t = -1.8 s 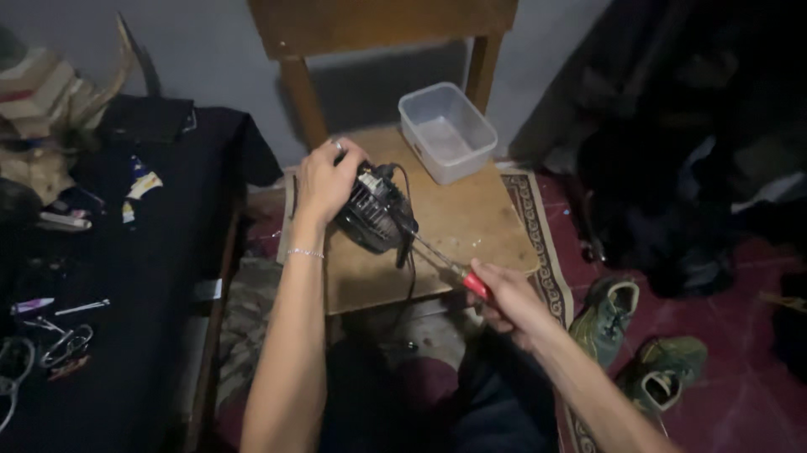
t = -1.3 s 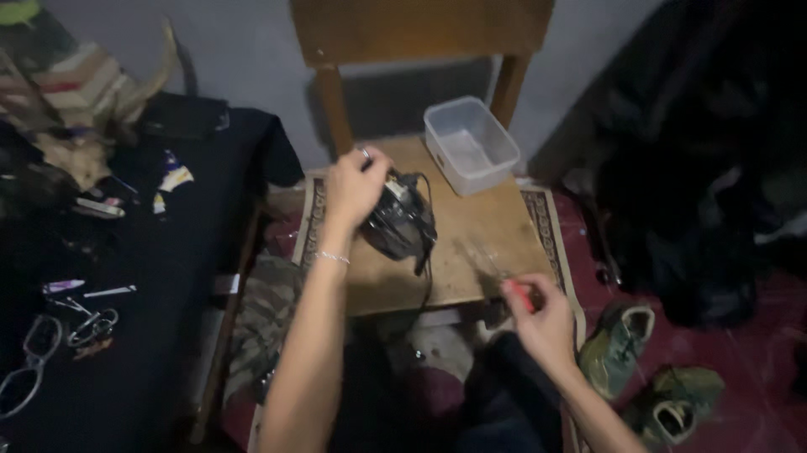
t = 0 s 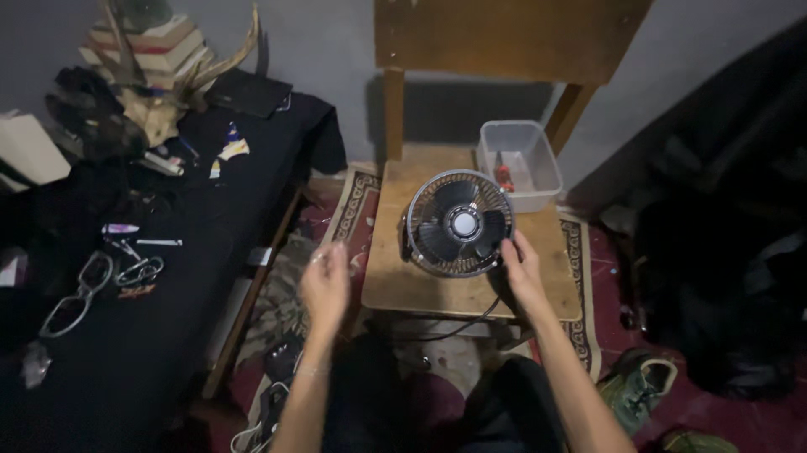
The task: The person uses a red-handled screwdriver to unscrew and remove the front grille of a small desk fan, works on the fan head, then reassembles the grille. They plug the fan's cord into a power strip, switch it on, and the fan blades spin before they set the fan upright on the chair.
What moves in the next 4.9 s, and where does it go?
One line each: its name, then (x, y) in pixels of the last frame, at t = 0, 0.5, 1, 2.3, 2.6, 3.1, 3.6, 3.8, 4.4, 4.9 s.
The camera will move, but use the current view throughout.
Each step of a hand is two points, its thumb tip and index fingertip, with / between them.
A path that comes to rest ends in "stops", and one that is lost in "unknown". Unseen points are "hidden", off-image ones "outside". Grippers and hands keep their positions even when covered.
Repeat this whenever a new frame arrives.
black fan power cord with plug: (460, 330) (460, 330) (443, 328) (454, 409) (463, 357) (466, 393) (451, 383) (406, 378) (446, 336) (450, 342)
left hand: (339, 251)/(342, 249) (306, 417)/(283, 426) (410, 359)/(412, 344) (435, 385)/(438, 357) (392, 357)/(394, 355) (460, 364)/(464, 358) (430, 432)/(429, 424) (381, 385)/(381, 377) (279, 397)/(272, 397) (293, 406)/(283, 400)
right hand: (503, 241)/(500, 227) (498, 288)/(511, 276) (435, 328)/(421, 343) (460, 381)/(449, 386) (488, 365)/(475, 373) (457, 377)/(446, 365) (514, 346)/(503, 357) (467, 368)/(451, 373) (447, 392)/(440, 381) (477, 371)/(472, 365)

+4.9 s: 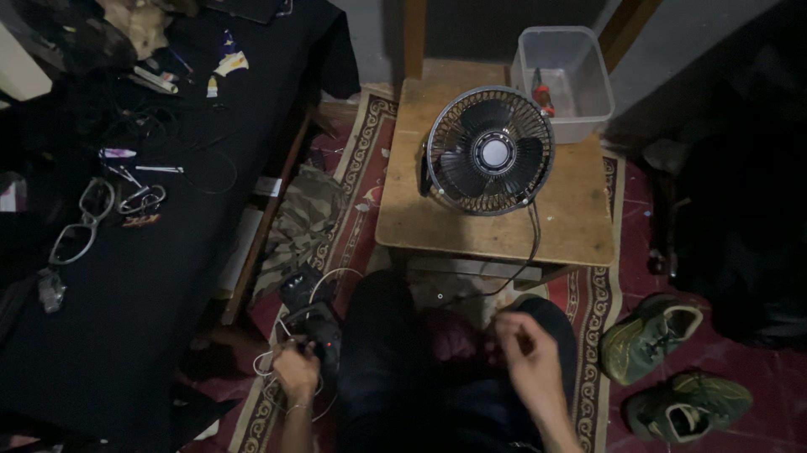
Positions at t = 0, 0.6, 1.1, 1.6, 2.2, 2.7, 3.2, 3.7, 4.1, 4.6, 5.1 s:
left hand: (310, 339)/(301, 334) (253, 348)/(271, 333) (315, 346)/(306, 343) (314, 344)/(300, 348) (334, 355)/(317, 361) (328, 359)/(323, 353) (329, 335)/(333, 340) (331, 334)/(323, 330) (316, 363)/(315, 349) (320, 359)/(324, 351) (324, 352)/(322, 353)
right hand: (503, 321)/(497, 314) (514, 181)/(549, 166) (515, 189)/(545, 173) (517, 194)/(545, 174) (518, 198)/(547, 176) (518, 199)/(546, 176) (524, 193)/(540, 177) (514, 197)/(536, 180) stops

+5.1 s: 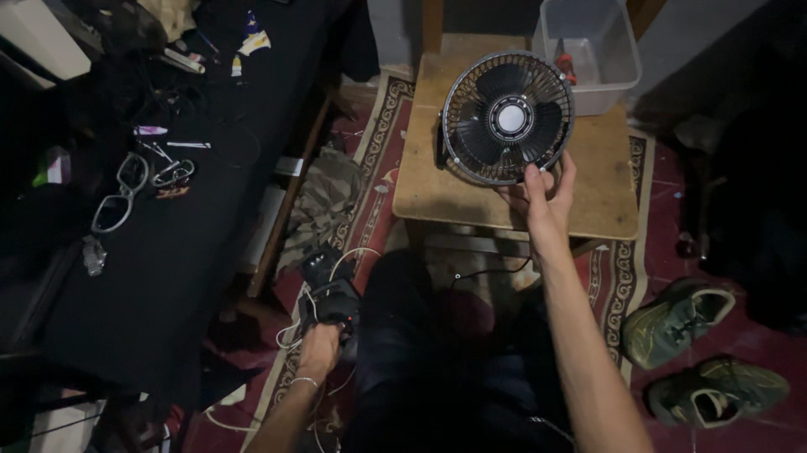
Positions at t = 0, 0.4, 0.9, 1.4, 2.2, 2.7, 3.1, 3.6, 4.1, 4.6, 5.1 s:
small black desk fan: (508, 120) (505, 118) (506, 119) (506, 119) (506, 120) (510, 121) (509, 120) (510, 122) (511, 120) (536, 93) (536, 93)
black fan power cord with plug: (492, 271) (492, 268) (494, 270) (493, 270) (493, 270) (494, 270) (494, 268) (494, 271) (493, 270) (497, 257) (533, 285)
left hand: (343, 324)/(342, 326) (337, 327)/(340, 317) (340, 334)/(339, 323) (339, 352)/(349, 325) (339, 336)/(343, 335) (341, 332)/(341, 340) (343, 339)/(341, 346) (348, 325)/(344, 332) (343, 343)/(339, 341) (345, 307)/(338, 290) (328, 314)/(325, 312)
right hand: (534, 169)/(559, 149) (535, 169)/(560, 150) (536, 169)/(560, 149) (536, 171)/(562, 152) (536, 171)/(560, 149) (536, 173)/(561, 152) (536, 173)/(561, 150) (535, 174)/(560, 150) (536, 174)/(570, 150) (388, 300)/(394, 299) (472, 348)/(497, 317)

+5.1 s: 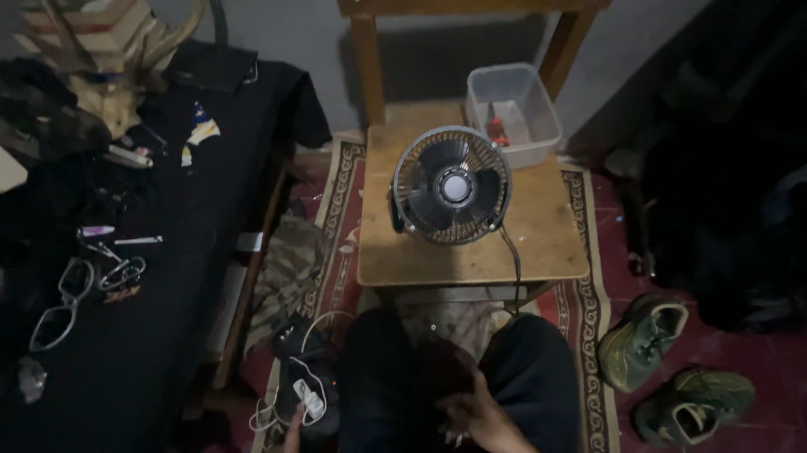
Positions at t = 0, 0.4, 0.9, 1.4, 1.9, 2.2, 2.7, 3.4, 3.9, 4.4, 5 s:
small black desk fan: (451, 186) (451, 186) (451, 186) (451, 186) (451, 186) (451, 186) (451, 186) (448, 167) stops
round black extension cord reel: (309, 393) (305, 372) (326, 294) (412, 228) (400, 227) (405, 225) (378, 245) (361, 277) (377, 274) stops
black fan power cord with plug: (504, 327) (477, 347) (545, 178) (590, 180) (467, 233) (460, 239) (439, 245) (410, 269) stops
left hand: (302, 394)/(299, 391) (293, 365)/(289, 363) (304, 334)/(299, 306) (396, 291)/(342, 250) (409, 290)/(333, 243) (411, 287)/(336, 245) (388, 297)/(315, 257) (346, 299)/(302, 276) (375, 304)/(326, 272) (402, 329)/(366, 283) (397, 318)/(354, 272)
right hand: (456, 405)/(476, 366) (473, 356)/(474, 358) (563, 196)/(553, 170) (610, 194)/(616, 159) (476, 259)/(481, 238) (470, 268)/(469, 248) (430, 264)/(436, 251) (489, 150)/(505, 125) (486, 145)/(471, 152) (484, 157)/(463, 166) (493, 155)/(468, 159)

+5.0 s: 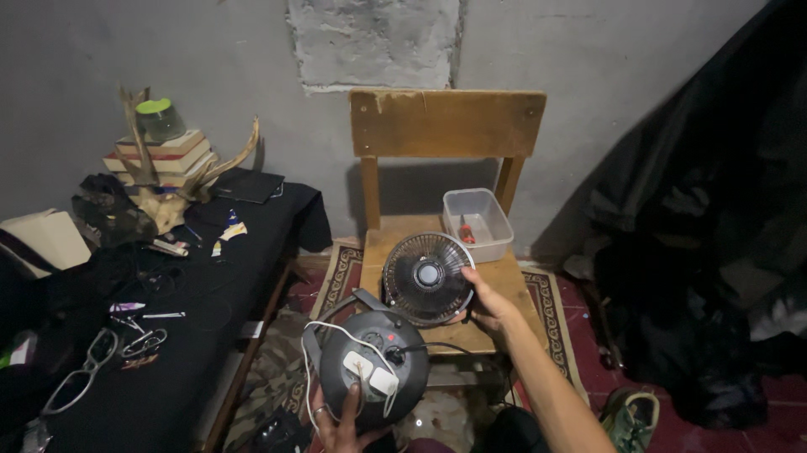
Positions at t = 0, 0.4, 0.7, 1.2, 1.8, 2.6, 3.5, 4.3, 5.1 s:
small black desk fan: (429, 278) (437, 281) (448, 280) (453, 278) (453, 278) (453, 278) (453, 278) (454, 281) (443, 280)
left hand: (385, 413)/(347, 366) (377, 404)/(348, 370) (348, 388)/(323, 376) (352, 395)/(327, 381) (364, 405)/(351, 376) (359, 394)/(332, 383) (359, 398)/(331, 387) (359, 399)/(334, 384) (358, 401)/(326, 383)
right hand: (464, 266)/(446, 269) (470, 267)/(452, 276) (484, 275)/(467, 282) (503, 266)/(502, 260) (511, 219)/(491, 291) (503, 248)/(490, 319) (478, 293)/(494, 337) (487, 271)/(494, 259) (477, 257)/(468, 286)

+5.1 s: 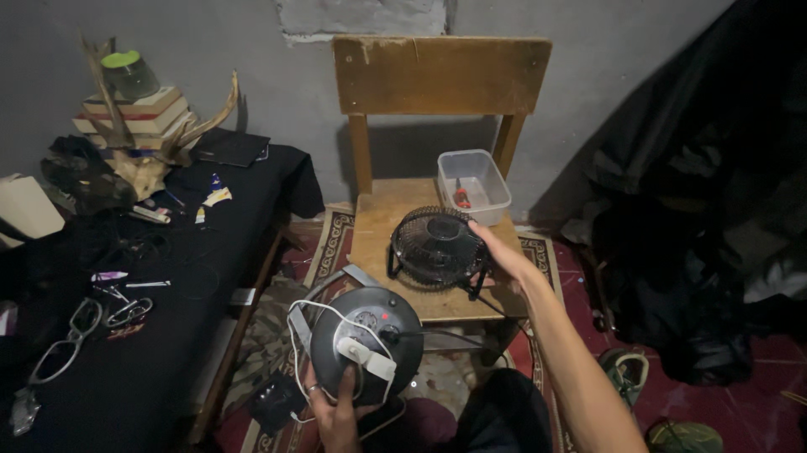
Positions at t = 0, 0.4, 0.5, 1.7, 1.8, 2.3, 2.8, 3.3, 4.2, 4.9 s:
small black desk fan: (436, 248) (440, 254) (441, 253) (443, 253) (443, 253) (462, 271) (462, 240) (457, 242) (431, 245) (421, 237)
right hand: (473, 224)/(463, 254) (463, 275)/(471, 237) (460, 282)/(472, 238) (474, 272)/(477, 237) (471, 279)/(479, 237) (441, 302)/(489, 294) (427, 257)/(469, 267) (495, 238)/(494, 192) (459, 247)/(461, 208) (445, 248)/(453, 202)

